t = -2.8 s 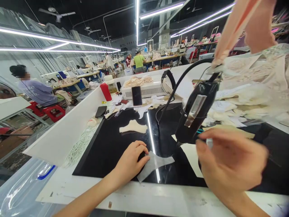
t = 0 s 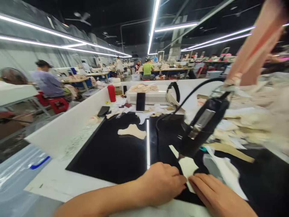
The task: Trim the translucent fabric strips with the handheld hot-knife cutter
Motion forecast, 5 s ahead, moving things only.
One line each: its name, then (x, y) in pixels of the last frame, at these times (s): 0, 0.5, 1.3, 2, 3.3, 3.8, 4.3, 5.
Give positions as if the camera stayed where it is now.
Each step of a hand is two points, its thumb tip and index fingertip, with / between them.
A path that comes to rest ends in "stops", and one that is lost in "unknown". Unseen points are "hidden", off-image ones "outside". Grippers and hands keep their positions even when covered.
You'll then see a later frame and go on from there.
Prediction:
translucent fabric strip: hidden hidden (191, 180) (187, 168) (173, 185) (160, 180) (156, 176) (146, 173)
left hand: (186, 188)/(182, 187) (182, 187)/(179, 188) (185, 189)/(188, 186) (184, 192)/(185, 188) (170, 170)/(166, 171) (150, 163)/(145, 165) (146, 161)/(140, 162) (140, 159)/(140, 162)
right hand: (198, 186)/(186, 182) (198, 186)/(193, 188) (196, 184)/(192, 190) (193, 143)/(195, 148) (186, 174)/(179, 165) unknown

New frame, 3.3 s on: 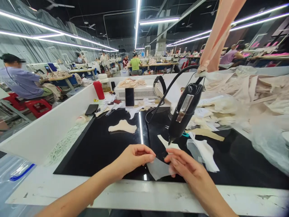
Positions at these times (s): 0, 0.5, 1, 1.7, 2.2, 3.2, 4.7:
translucent fabric strip: (159, 168) (148, 166) (145, 164) (137, 164) (136, 159) (139, 156) (139, 156)
translucent fabric strip: hidden hidden hidden hidden hidden (198, 147) (211, 154)
left hand: (158, 157)/(155, 158) (141, 154)/(136, 157) (137, 153)/(132, 155) (132, 153)/(132, 155) (134, 147)/(136, 147) (130, 143)/(129, 143) (159, 164)/(164, 168)

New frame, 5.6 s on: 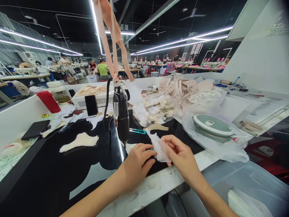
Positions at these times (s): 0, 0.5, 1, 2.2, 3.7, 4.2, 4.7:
translucent fabric strip: (159, 148) (135, 167) (122, 172) (102, 176) (96, 176) (100, 172) (102, 171)
left hand: (153, 160)/(159, 157) (143, 174)/(143, 166) (119, 168)/(122, 165) (99, 168)/(100, 173) (88, 166)/(89, 171) (88, 169)/(90, 170) (88, 170)/(90, 171)
right hand: (159, 143)/(159, 145) (137, 163)/(136, 166) (131, 160)/(131, 158) (120, 180)/(120, 178) unknown

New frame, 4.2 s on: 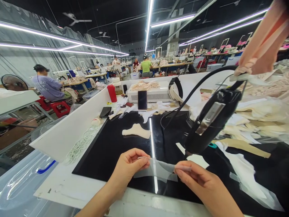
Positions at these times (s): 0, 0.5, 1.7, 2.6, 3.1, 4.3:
translucent fabric strip: (159, 166) (161, 165) (159, 168) (156, 180) (168, 180) (157, 171)
left hand: (150, 157)/(148, 159) (150, 158)/(148, 159) (149, 162)/(143, 165) (153, 172)/(149, 173) (167, 185)/(163, 168) (157, 173)/(155, 164)
right hand: (177, 167)/(175, 172) (177, 167)/(177, 171) (177, 172)/(178, 174) (172, 186)/(170, 170) (168, 171)/(166, 175) (166, 174)/(164, 178)

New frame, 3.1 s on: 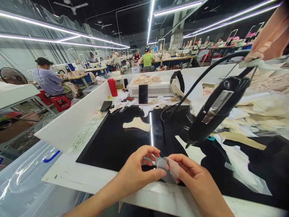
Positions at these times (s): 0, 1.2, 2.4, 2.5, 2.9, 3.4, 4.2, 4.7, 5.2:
black handheld hot-knife cutter: (218, 109) (218, 109) (218, 109) (218, 109) (218, 109) (218, 109) (218, 109) (218, 109) (200, 118)
translucent fabric strip: (166, 168) (157, 160) (154, 159) (154, 159) (154, 159) (155, 154) (155, 154) (161, 161) (163, 165)
left hand: (165, 172)/(162, 157) (156, 162)/(154, 154) (151, 158)/(148, 161) (151, 158)/(148, 161) (150, 155)/(150, 160) (159, 166)/(158, 163) (160, 167)/(158, 162) (161, 167)/(157, 164) (162, 171)/(158, 167)
right hand: (167, 160)/(165, 164) (164, 163)/(162, 167) (162, 162)/(158, 160) (163, 159)/(159, 160) (161, 159)/(158, 161) (161, 160)/(157, 161) (163, 159)/(158, 158) unknown

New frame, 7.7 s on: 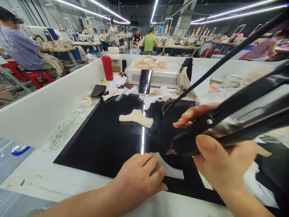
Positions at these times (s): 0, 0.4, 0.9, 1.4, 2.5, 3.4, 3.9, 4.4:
black handheld hot-knife cutter: (239, 118) (286, 154) (288, 152) outside (231, 141) (203, 140) (200, 139) (203, 145)
translucent fabric strip: (163, 166) (162, 165) (162, 165) (163, 165) (151, 167) (144, 174) (141, 175) (141, 175)
left hand: (169, 186)/(162, 168) (169, 189)/(164, 169) (166, 187)/(164, 168) (167, 187)/(164, 169) (134, 181)/(135, 167) (137, 177)/(138, 177) (133, 182)/(138, 180) (130, 179)/(134, 177)
right hand: (197, 132)/(203, 111) (251, 156)/(263, 126) (241, 155)/(257, 130) (249, 158)/(257, 133) (195, 158)/(204, 130) (156, 162)/(171, 133) (158, 164)/(171, 134) (163, 170)/(173, 138)

